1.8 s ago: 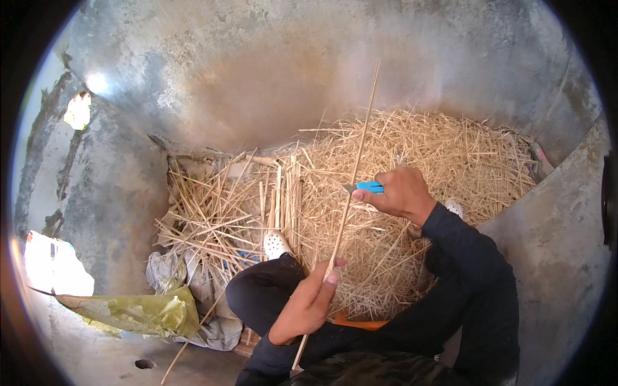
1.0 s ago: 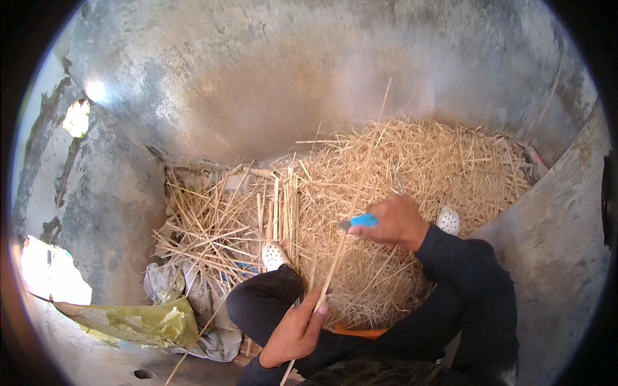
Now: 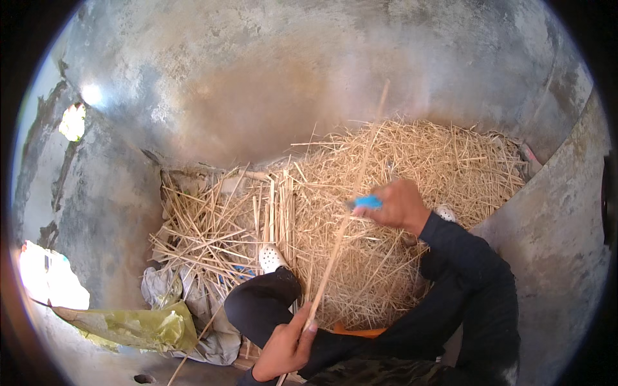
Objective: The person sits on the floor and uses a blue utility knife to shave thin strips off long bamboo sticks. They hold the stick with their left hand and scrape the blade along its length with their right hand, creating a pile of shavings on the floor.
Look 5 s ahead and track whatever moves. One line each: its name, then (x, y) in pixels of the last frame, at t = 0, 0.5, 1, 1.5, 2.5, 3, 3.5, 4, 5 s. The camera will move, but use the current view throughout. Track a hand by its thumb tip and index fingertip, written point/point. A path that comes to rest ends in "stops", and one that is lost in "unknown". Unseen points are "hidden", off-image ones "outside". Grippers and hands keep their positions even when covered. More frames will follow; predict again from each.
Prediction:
long flat bamboo strip: (340, 239) (357, 257) (320, 218) (340, 227) (329, 231) (328, 228) (358, 265) (308, 228) (352, 249)
blue utility knife: (368, 202) (417, 136) (344, 240) (358, 198) (339, 241) (360, 181) (415, 134) (362, 209) (380, 154)
left hand: (316, 326)/(310, 304) (312, 352)/(313, 339) (313, 270)/(333, 274) (331, 281)/(339, 280) (318, 292)/(321, 286) (316, 296)/(317, 288) (330, 342)/(327, 332) (310, 275)/(321, 292) (336, 303)/(341, 323)
right hand: (357, 213)/(384, 206) (401, 130)/(418, 148) (334, 254)/(361, 238) (344, 222)/(374, 214) (329, 254)/(361, 242) (346, 199)/(375, 201) (401, 129)/(422, 151) (350, 219)/(358, 212) (362, 159)/(388, 172)

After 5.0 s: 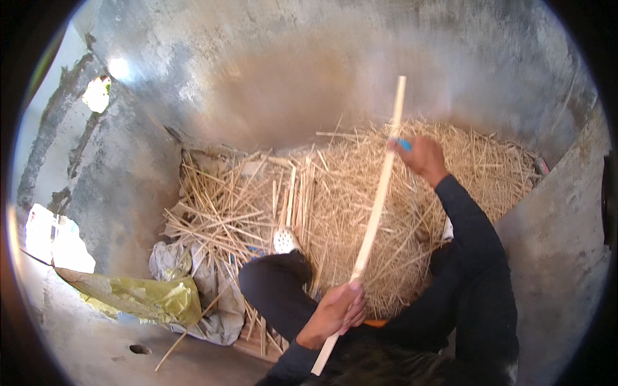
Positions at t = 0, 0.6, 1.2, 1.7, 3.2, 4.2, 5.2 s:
long flat bamboo strip: (373, 226) (343, 202) (342, 205) (353, 213) (352, 220) (369, 244) (349, 215)
blue utility knife: (404, 145) (362, 221) (361, 231) (376, 177) (372, 208) (424, 150) (361, 233)
left hand: (352, 276)/(354, 298) (329, 250)/(331, 274) (338, 251)/(343, 277) (348, 273)/(347, 297) (347, 256)/(354, 238) (340, 318)/(340, 289) (348, 260)/(343, 239)
right hand: (387, 147)/(409, 163) (351, 226)/(375, 216) (351, 245)/(376, 233) (360, 195)/(382, 198) (361, 221)/(376, 213) (408, 146)/(426, 163) (350, 247)/(372, 233)

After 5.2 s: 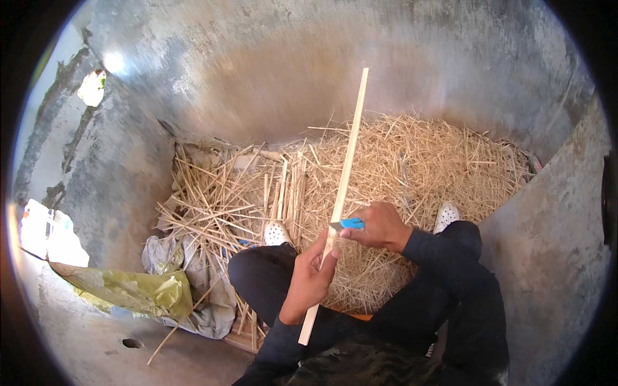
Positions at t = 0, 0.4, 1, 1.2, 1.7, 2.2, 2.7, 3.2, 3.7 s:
long flat bamboo strip: (339, 206) (340, 217) (350, 227) (360, 243) (327, 214) (335, 225) (335, 214) (329, 219) (349, 232)
blue utility knife: (351, 224) (371, 170) (399, 151) (435, 128) (348, 236) (364, 183) (347, 238) (358, 197) (404, 138)
left hand: (337, 251)/(334, 230) (332, 273)/(329, 248) (331, 300)/(327, 270) (318, 325)/(317, 299) (324, 268)/(319, 246) (320, 284)/(323, 261) (318, 269)/(329, 249) (313, 278)/(324, 258) (307, 312)/(320, 293)
right hand: (341, 238)/(363, 225) (358, 179)/(380, 186) (384, 149)/(404, 167) (424, 116)/(437, 143) (342, 238)/(364, 228) (347, 204)/(373, 205) (337, 238)/(364, 230) (342, 209)/(372, 205) (391, 142)/(417, 152)

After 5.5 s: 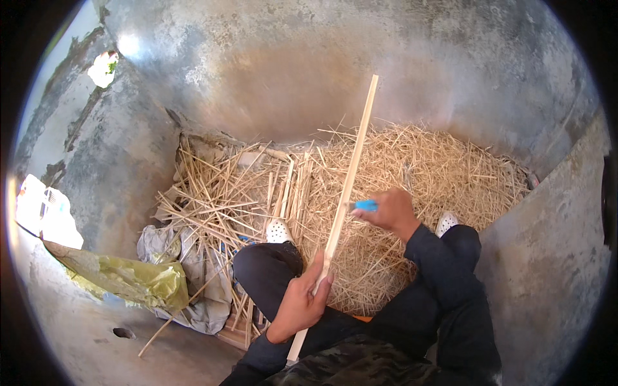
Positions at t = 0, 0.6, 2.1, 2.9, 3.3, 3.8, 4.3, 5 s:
long flat bamboo strip: (339, 221) (361, 255) (352, 231) (359, 245) (330, 243) (355, 212) (347, 216) (355, 217)
blue utility knife: (365, 206) (435, 148) (396, 180) (438, 148) (462, 162) (364, 233) (360, 238) (376, 210)
left hand: (331, 278)/(326, 253) (324, 327)/(322, 299) (327, 306)/(326, 277) (316, 327)/(318, 299) (274, 326)/(275, 302) (338, 280)/(336, 255) (330, 283)/(327, 259) (327, 296)/(326, 271)
right hand: (352, 215)/(378, 211) (424, 138)/(438, 164) (382, 186)/(402, 195) (424, 143)/(441, 161) (454, 150)/(463, 174) (349, 249)/(375, 234) (346, 251)/(376, 240) (359, 223)/(391, 214)

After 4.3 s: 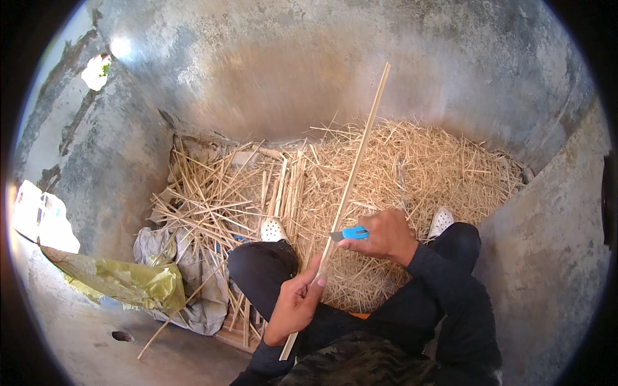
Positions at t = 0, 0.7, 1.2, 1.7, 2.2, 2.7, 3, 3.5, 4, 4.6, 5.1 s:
long flat bamboo strip: (340, 211) (348, 213) (352, 224) (332, 239) (341, 218) (340, 222) (342, 230) (349, 232) (360, 243) (353, 213) (359, 210)
blue utility knife: (354, 234) (370, 205) (372, 208) (425, 172) (347, 261) (350, 244) (369, 199) (393, 167) (441, 122) (428, 172) (371, 219)
left hand: (325, 279)/(321, 255) (322, 293)/(321, 267) (318, 306)/(320, 282) (311, 302)/(309, 282) (323, 290)/(318, 262) (320, 295)/(318, 266) (318, 302)/(318, 275) (318, 309)/(318, 282) (310, 322)/(315, 298) (325, 283)/(335, 265) (342, 277)/(344, 250)
right hand: (340, 247)/(370, 235) (353, 218)/(385, 208) (362, 203)/(384, 200) (409, 164)/(428, 186) (338, 269)/(369, 252) (341, 252)/(370, 238) (358, 209)/(385, 205) (378, 176)/(403, 182) (429, 116)/(447, 136) (416, 168)/(431, 184) (357, 232)/(389, 223)

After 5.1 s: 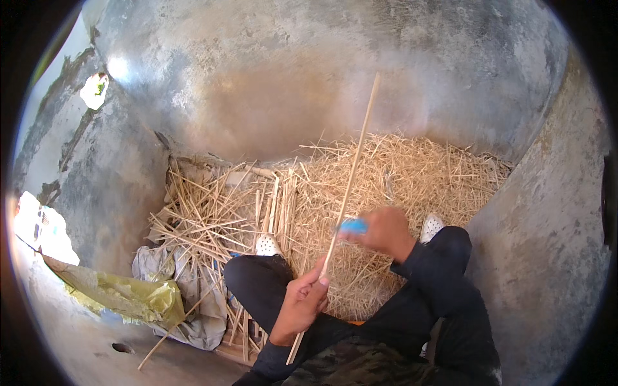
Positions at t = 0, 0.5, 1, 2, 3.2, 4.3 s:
long flat bamboo strip: (340, 219) (323, 229) (335, 250) (334, 263) (331, 235) (314, 245)
blue utility knife: (352, 227) (339, 238) (373, 165) (351, 252) (341, 265) (333, 255)
left hand: (328, 281)/(329, 257) (314, 291)/(311, 268) (314, 318)/(315, 298) (312, 321)/(311, 298) (307, 300)/(316, 281) (303, 308)/(302, 286)
right hand: (340, 240)/(371, 231) (328, 254)/(358, 236) (355, 175)/(380, 188) (342, 255)/(369, 244) (331, 271)/(355, 260) (324, 266)/(349, 249)

